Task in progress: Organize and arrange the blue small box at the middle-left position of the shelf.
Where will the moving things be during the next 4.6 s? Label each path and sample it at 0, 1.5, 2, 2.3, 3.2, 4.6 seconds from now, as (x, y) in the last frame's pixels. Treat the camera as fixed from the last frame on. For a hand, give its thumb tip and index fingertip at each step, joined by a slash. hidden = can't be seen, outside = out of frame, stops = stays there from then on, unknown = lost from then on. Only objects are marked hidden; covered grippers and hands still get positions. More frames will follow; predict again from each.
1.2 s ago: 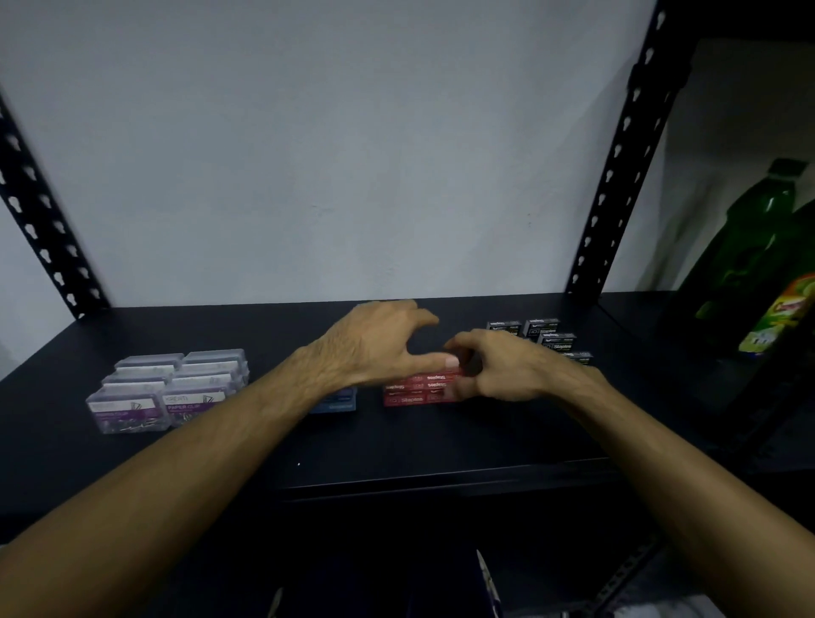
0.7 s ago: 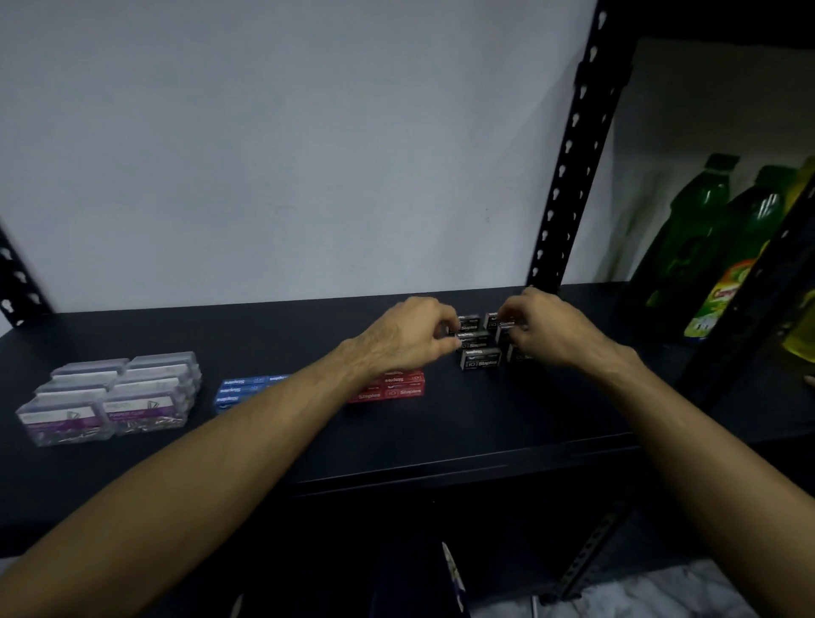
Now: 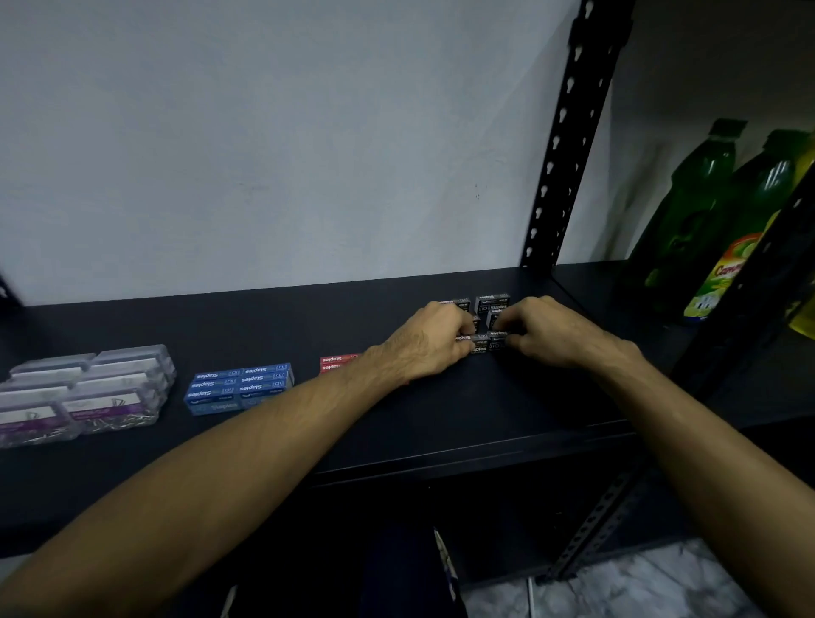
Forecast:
small black staples box: (475, 343) (461, 367) stops
small black staples box: (499, 340) (501, 363) stops
small black staples box: hidden (463, 327) (467, 325) (469, 326) (468, 351) (458, 353)
small black staples box: (494, 317) (505, 317) (495, 320) (489, 324) (490, 348) (497, 350)
left hand: (473, 341)/(469, 341) (470, 308)/(464, 303) (465, 322)/(462, 325) (462, 323)/(464, 327) (461, 342)/(466, 351) (462, 291)/(452, 286)
right hand: (507, 337)/(495, 342) (521, 302)/(504, 292) (510, 316)/(490, 319) (501, 317)/(483, 326) (498, 337)/(481, 350) (507, 308)/(491, 290)

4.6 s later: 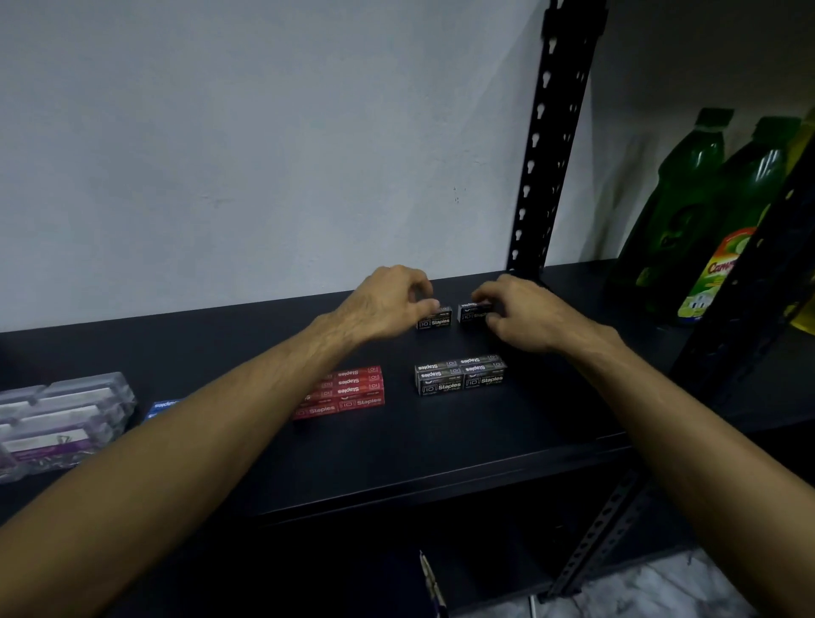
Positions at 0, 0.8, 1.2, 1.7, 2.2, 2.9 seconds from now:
small black staples box: (436, 319) (442, 317) (433, 333) (440, 354) stops
small black staples box: (474, 312) (459, 314) (464, 328) (472, 351) stops
left hand: (439, 301)/(430, 296) (438, 313)/(436, 315) (434, 319)/(437, 329) (440, 348)/(441, 359) (447, 344)/(441, 362) (455, 386)/(449, 361)
right hand: (489, 317)/(472, 298) (474, 306)/(455, 311) (473, 314)/(458, 327) (475, 339)/(463, 354) (473, 342)/(462, 356) (476, 389)/(462, 361)

